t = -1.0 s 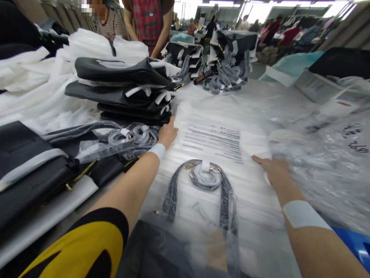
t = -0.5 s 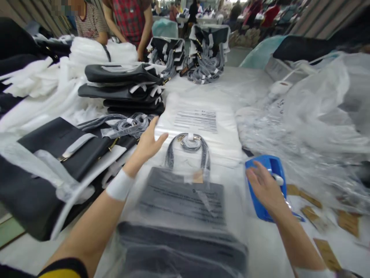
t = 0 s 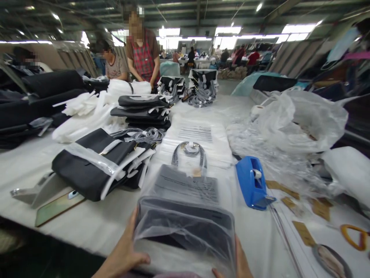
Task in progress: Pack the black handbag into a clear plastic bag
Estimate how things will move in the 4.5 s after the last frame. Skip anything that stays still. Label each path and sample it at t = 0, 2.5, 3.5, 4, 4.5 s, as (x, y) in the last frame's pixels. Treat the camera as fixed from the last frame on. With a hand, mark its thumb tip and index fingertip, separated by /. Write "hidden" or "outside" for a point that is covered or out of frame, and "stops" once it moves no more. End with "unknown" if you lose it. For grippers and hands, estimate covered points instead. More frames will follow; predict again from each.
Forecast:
clear plastic bag: (186, 202) (182, 217) (183, 218) (182, 211) (181, 207)
left hand: (146, 247)/(133, 207) (110, 245)/(119, 230) (144, 267)/(160, 260) (116, 257)/(142, 247) (127, 231)/(129, 236)
right hand: (219, 260)/(233, 234) outside/(247, 258) (254, 269)/(229, 265) (232, 262)/(222, 254) (237, 251)/(236, 248)

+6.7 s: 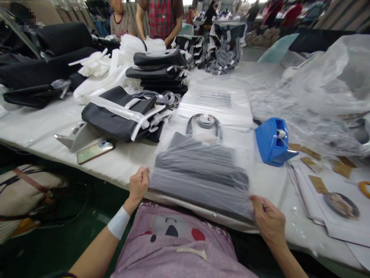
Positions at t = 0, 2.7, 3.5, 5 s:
strip of clear tape: hidden (298, 166) (235, 198) (235, 180)
left hand: (146, 168)/(147, 173) (194, 206)/(199, 191) (194, 210)/(197, 189) (194, 208)/(197, 188)
right hand: (254, 195)/(251, 199) (299, 164)/(293, 169) (240, 201)/(239, 207) (231, 175)/(243, 168)

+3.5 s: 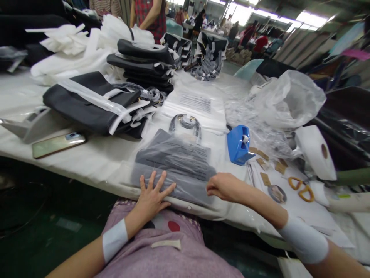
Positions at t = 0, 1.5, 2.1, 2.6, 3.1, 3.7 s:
clear plastic bag: (177, 162) (178, 161) (179, 163) (180, 164) (179, 162) (182, 153)
strip of clear tape: (207, 191) (208, 176) hidden hidden hidden hidden
strip of clear tape: hidden hidden hidden (250, 146) (214, 155) (150, 173)
left hand: (171, 204)/(175, 184) (171, 203)/(175, 183) (145, 182)/(147, 168) (145, 183)/(148, 170) (146, 182)/(148, 169) (146, 178)/(146, 163)
right hand: (211, 193)/(209, 198) (205, 171)/(215, 166) (223, 166)/(222, 157) (250, 144)/(251, 149) unknown

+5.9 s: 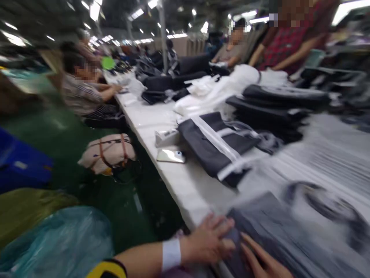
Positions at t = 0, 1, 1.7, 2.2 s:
clear plastic bag: (289, 232) (312, 273) outside outside
strip of clear tape: hidden (240, 235) (248, 235) (245, 239)
left hand: (229, 264)/(235, 255) (232, 268)/(244, 253) (234, 262)/(248, 251) (233, 264)/(248, 253)

